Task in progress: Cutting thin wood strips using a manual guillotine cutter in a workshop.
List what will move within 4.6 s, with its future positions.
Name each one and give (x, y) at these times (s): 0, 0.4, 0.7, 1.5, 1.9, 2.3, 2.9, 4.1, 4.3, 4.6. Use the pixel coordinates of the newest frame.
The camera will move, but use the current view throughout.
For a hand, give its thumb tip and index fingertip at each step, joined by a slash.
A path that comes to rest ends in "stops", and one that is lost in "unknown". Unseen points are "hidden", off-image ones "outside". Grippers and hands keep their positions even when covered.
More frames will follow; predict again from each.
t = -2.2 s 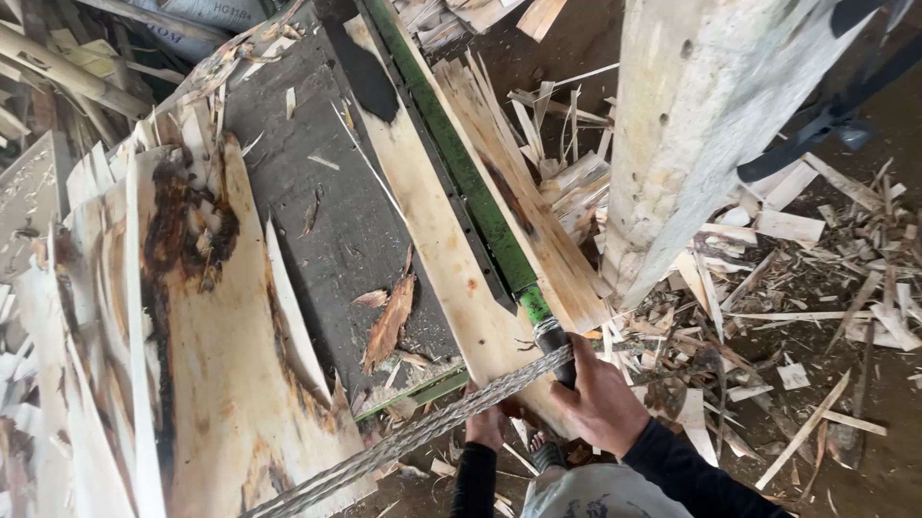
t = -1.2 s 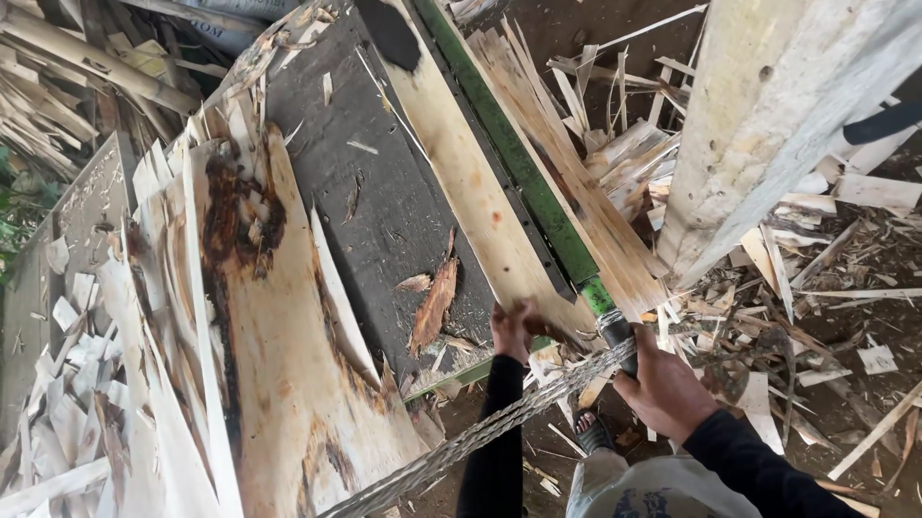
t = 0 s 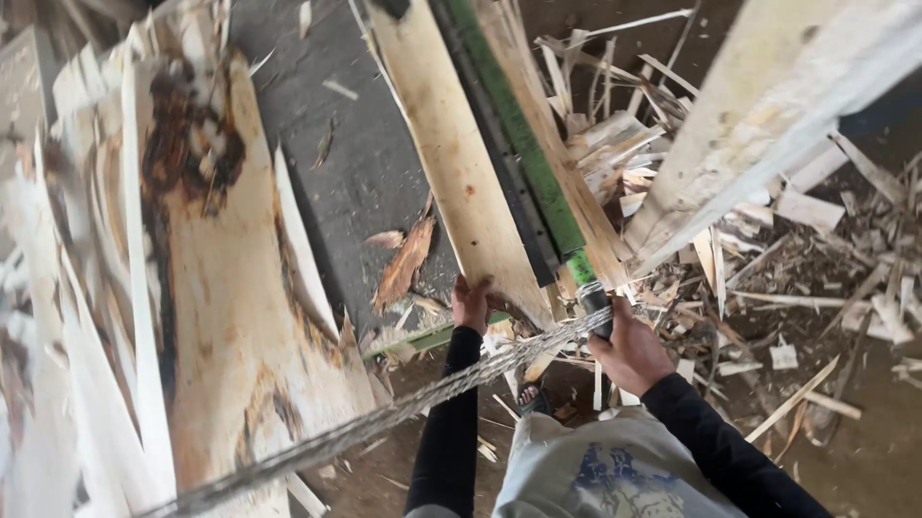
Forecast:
green guillotine blade lever: (530, 165) (489, 205) (458, 202) (458, 202) (458, 202) (438, 178) (438, 172) (461, 156) (467, 153) (470, 148)
wood strip with dark knot: (449, 144) (444, 166) (446, 168) (421, 131) (417, 143) (414, 147) (446, 167) (463, 121) stops
left hand: (488, 280)/(480, 272) (481, 287)/(462, 277) (487, 290)/(466, 285) (531, 272)/(478, 254) (508, 267)/(474, 248) (458, 273)/(446, 252) (489, 300)/(475, 279) (515, 240)/(488, 215) stops
right hand: (594, 341)/(614, 312) (593, 319)/(597, 294) (588, 309)/(585, 308) (604, 324)/(607, 317) (608, 327)/(599, 318) (603, 325)/(586, 304) (582, 328)/(586, 283) (587, 339)/(596, 289) stops

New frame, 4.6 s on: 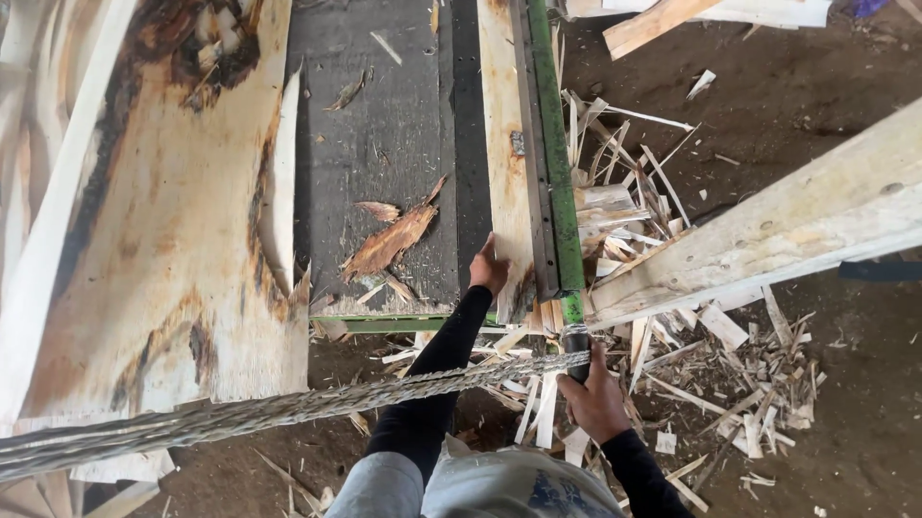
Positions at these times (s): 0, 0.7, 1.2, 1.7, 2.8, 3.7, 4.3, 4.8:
green guillotine blade lever: (556, 165) (547, 173) (545, 174) (550, 179) (534, 139) stops
wood strip with dark knot: (506, 137) (512, 145) (511, 142) (508, 148) (451, 171) (454, 168) (455, 168) (447, 166)
bundle of cut wood strips: (547, 317) (547, 317) (547, 317) (547, 317) (540, 238) (534, 251) (528, 238) (536, 238)
left hand: (509, 261)/(490, 232) (508, 261)/(492, 233) (520, 256)/(492, 223) (510, 260)/(489, 225) (468, 268)/(434, 245) (471, 267)/(440, 243) (474, 264)/(442, 243) (466, 262)/(434, 241)
right hand: (562, 377)/(588, 340) (568, 376)/(585, 347) (564, 368)/(584, 344) (568, 370)/(594, 338) (526, 299)/(549, 282) (534, 288)/(547, 290) (532, 293)/(526, 296) (537, 268)/(539, 268)

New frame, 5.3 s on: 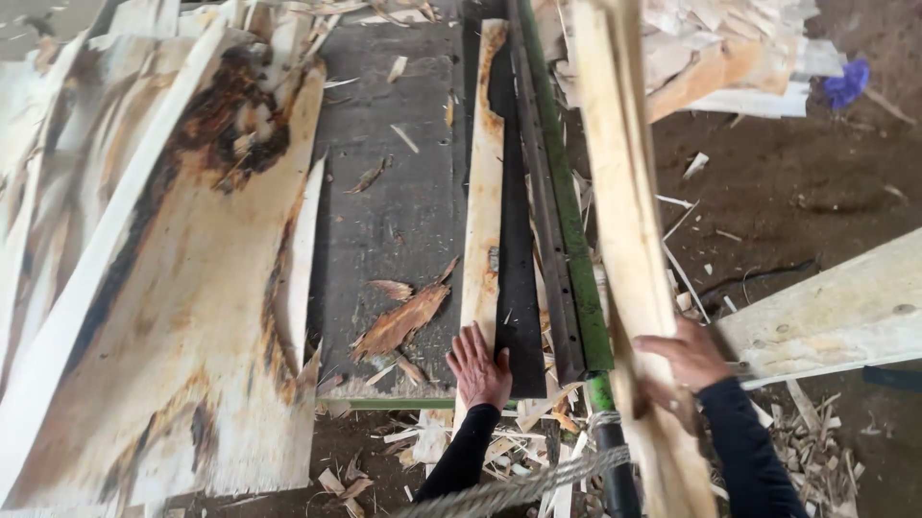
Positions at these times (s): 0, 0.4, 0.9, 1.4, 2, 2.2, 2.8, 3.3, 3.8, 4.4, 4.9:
green guillotine blade lever: (565, 230) (565, 230) (565, 230) (565, 230) (576, 254) (585, 249) (599, 248) (578, 253) (564, 252) (563, 258) (557, 247)
wood strip with dark knot: (481, 245) (475, 247) (471, 255) (485, 246) (443, 283) (448, 283) (436, 298) (390, 325) (435, 263) (445, 274) (341, 287)
bundle of cut wood strips: (634, 245) (652, 243) (320, 220) stops
left hand: (505, 350)/(470, 322) (489, 387)/(451, 362) (448, 454)/(441, 425) (477, 399)/(470, 384) (426, 403)/(397, 386) (451, 343)/(422, 326) (397, 363)/(381, 361) (324, 339)/(323, 339) (417, 263)/(405, 245) (426, 255)/(421, 258) (401, 272)/(397, 257)
right hand: (640, 344)/(637, 332) (638, 185)/(626, 159) (455, 243)/(445, 217) (690, 381)/(683, 354) (649, 448)/(615, 415) (628, 459)/(633, 405) (613, 460)/(618, 407) (611, 462)/(614, 423) (600, 458)/(617, 423) (605, 449)/(601, 443) (592, 454)/(611, 424)

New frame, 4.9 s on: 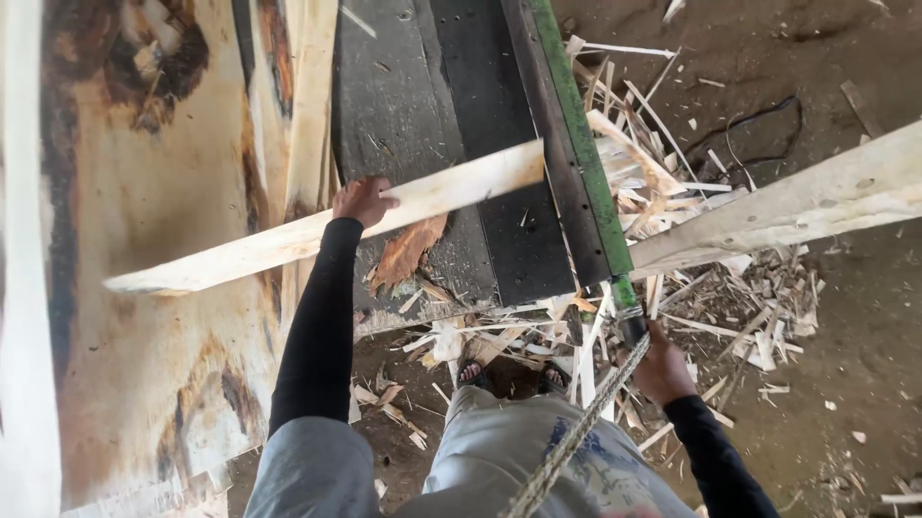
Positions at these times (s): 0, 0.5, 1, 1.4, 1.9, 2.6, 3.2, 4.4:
green guillotine blade lever: (579, 151) (619, 167) (603, 176) (637, 183) (593, 176) (575, 182) stops
wood strip with dark knot: (334, 230) (359, 232) (383, 233) (388, 231) (362, 231) (476, 255) (461, 268) (441, 268)
right hand: (622, 352)/(637, 321) (648, 361)/(649, 333) (644, 362)/(645, 335) (673, 357)/(689, 336) (633, 360)/(644, 342) (511, 298)/(521, 268) (502, 280)/(511, 264) (557, 322)/(562, 310)

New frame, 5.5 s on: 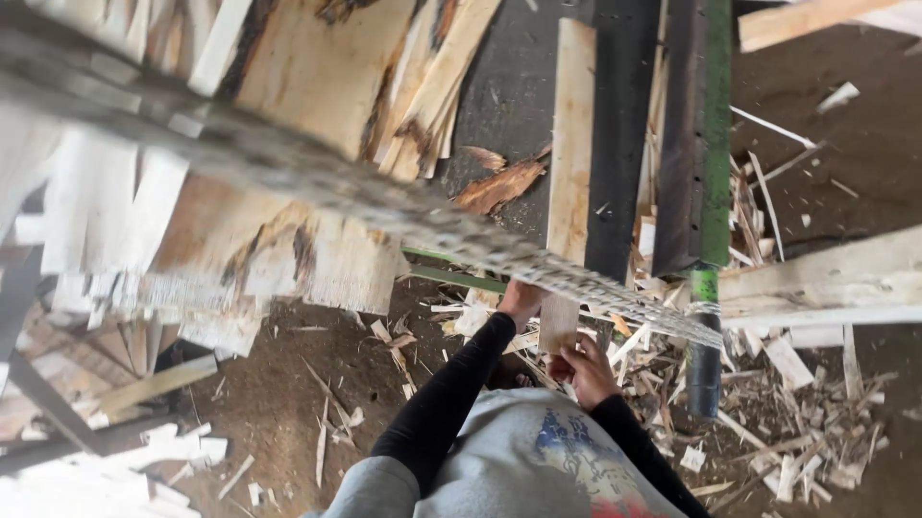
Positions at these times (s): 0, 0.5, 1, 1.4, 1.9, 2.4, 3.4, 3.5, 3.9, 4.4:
green guillotine blade lever: (703, 158) (703, 158) (703, 158) (703, 158) (703, 158) (703, 158) (702, 159) (703, 156) (710, 158) (676, 158)
wood strip with dark knot: (569, 194) (354, 140) (332, 144) stops
narrow pale wood strip: (454, 58) (454, 58) (485, 12) (477, 31) (473, 76) (526, 144) (407, 197) (415, 194) (449, 186) (436, 147)
left hand: (549, 294)/(552, 287) (343, 232)/(342, 214) (438, 160)/(427, 139) (432, 154)/(415, 143) (434, 196)/(438, 200) (512, 265)/(504, 250) (522, 220)/(519, 217) (534, 213)/(530, 212) (554, 204)/(548, 205) (553, 195)/(546, 192)
right hand: (564, 348)/(559, 339) (497, 335)/(490, 320) (501, 361)/(498, 346) (496, 365)/(497, 355) (500, 307)/(505, 292) (517, 316)/(519, 291) (701, 343)/(689, 321) (670, 350)/(677, 331) (693, 358)/(699, 340) (653, 359)/(668, 344)

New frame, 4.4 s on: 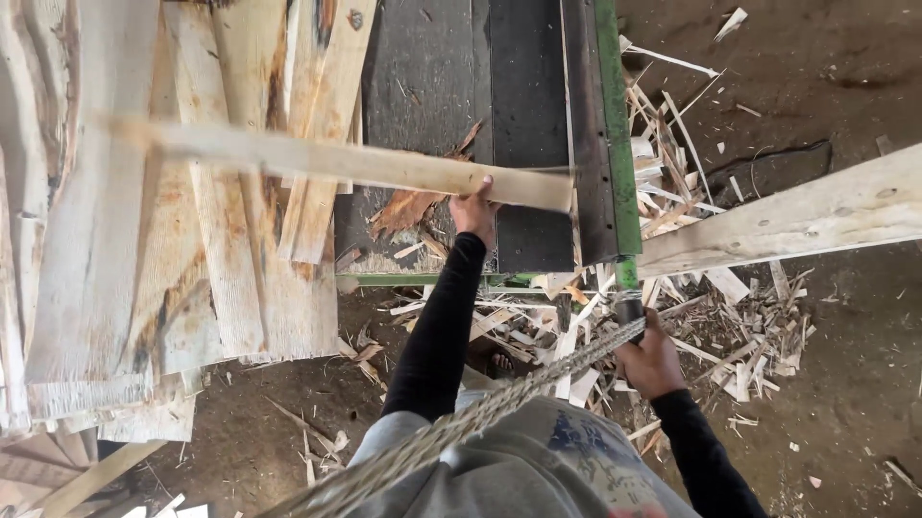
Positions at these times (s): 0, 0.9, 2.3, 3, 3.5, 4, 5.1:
green guillotine blade lever: (611, 137) (625, 138) (601, 157) (609, 128) (622, 138) (614, 129) (612, 138)
narrow pale wood strip: (346, 163) (507, 154) (437, 174) (403, 199) (474, 185) (508, 148) (549, 107)
left hand: (489, 181)/(481, 177) (471, 270)/(471, 245) (422, 203)/(423, 157) (394, 208)/(388, 206) (464, 284)/(450, 276) (513, 282)/(504, 266) (549, 217)/(534, 172)
right hand: (619, 338)/(629, 318) (623, 352)/(633, 318) (612, 340)/(628, 315) (622, 339)/(633, 310) (625, 340)/(638, 314) (617, 345)/(622, 303) (611, 331)/(638, 285)

